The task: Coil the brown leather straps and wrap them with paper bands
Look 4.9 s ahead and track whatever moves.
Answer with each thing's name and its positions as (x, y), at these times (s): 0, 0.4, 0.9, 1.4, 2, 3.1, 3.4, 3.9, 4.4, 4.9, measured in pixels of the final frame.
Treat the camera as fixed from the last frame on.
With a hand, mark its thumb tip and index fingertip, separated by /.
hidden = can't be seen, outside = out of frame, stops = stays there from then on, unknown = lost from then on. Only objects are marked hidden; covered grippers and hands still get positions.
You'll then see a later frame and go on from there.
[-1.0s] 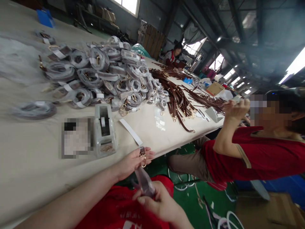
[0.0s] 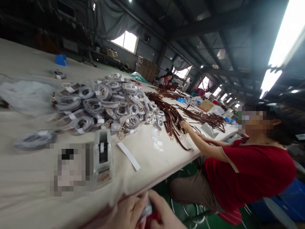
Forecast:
strap in translucent sleeve: (147, 209) (129, 174) (133, 180) (138, 186) (141, 200) (134, 172) (142, 184) (146, 199) (145, 206) (135, 223)

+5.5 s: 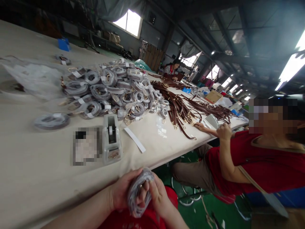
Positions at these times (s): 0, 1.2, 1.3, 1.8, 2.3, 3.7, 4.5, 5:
strap in translucent sleeve: (140, 192) (142, 190) (142, 181) (146, 200) (133, 208) (131, 209) (134, 203) (133, 206)
left hand: (142, 166)/(147, 189) (147, 179)/(147, 173) (144, 168)/(143, 165) (147, 181)/(150, 179) (136, 187)/(140, 190) (138, 189)/(140, 190) (138, 200)/(141, 189) (141, 196)/(141, 191)
right hand: (150, 179)/(144, 186) (148, 196)/(149, 193) (145, 197)/(144, 191) (151, 204)/(151, 204) (137, 208)/(139, 194) (135, 201)/(135, 192) (141, 206)/(137, 197) (137, 202)/(137, 196)

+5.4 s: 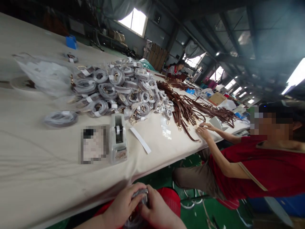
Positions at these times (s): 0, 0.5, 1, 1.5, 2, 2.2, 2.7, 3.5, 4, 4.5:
strap in translucent sleeve: (138, 202) (141, 199) (143, 195) (143, 201) (136, 208) (137, 210) (142, 208) (145, 214) stops
white paper band: hidden hidden hidden (145, 138) (161, 129) (156, 165) (151, 203) (151, 196) (152, 192) (151, 191)
stack of white paper strips: (141, 140) (138, 137) (145, 139) (144, 139) (149, 145) stops
right hand: (141, 206)/(138, 198) (144, 144)/(143, 141) (151, 145)/(149, 145) (152, 145)/(150, 147) (167, 142)/(164, 137) (165, 164)/(158, 162) (164, 200)/(169, 210) (152, 187)/(155, 191) (147, 189)/(148, 193) (153, 193)/(154, 203)

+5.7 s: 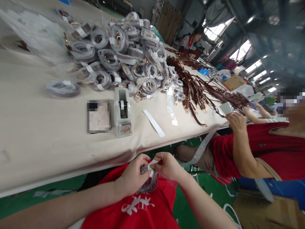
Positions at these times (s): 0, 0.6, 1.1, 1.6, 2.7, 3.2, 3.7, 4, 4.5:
strap in translucent sleeve: (147, 180) (137, 180) (139, 162) hidden (149, 152) (149, 156) (149, 163) (152, 166) (155, 162)
white paper band: (152, 166) (142, 169) (138, 161) hidden (149, 146) (149, 150) (149, 151) (153, 154) (146, 156)
left hand: (149, 171)/(150, 162) (145, 162)/(146, 164) (141, 163)/(142, 162) unknown
right hand: (153, 166)/(154, 169) (150, 175)/(140, 163) (136, 121)/(132, 119) (123, 134)/(124, 140) (151, 152)/(147, 160) (148, 162)/(146, 170) (158, 158)/(156, 157) (159, 156)/(153, 158) (159, 167)/(157, 155)

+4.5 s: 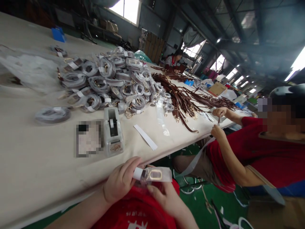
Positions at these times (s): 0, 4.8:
left hand: (134, 172)/(140, 160) (154, 160)/(153, 169)
right hand: (151, 183)/(149, 170) (151, 174)/(147, 164)

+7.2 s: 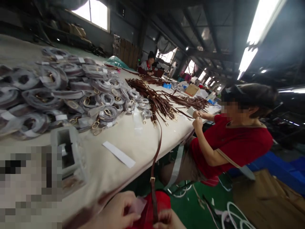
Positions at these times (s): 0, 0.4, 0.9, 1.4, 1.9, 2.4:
translucent plastic sleeve: (137, 206) (133, 212) outside (118, 224) (112, 216) (113, 222)
brown leather strap with buckle: hidden (141, 174) (147, 182) (161, 167) (175, 167) (180, 171)
left hand: (136, 218)/(132, 220) (138, 222)/(136, 227) outside unknown

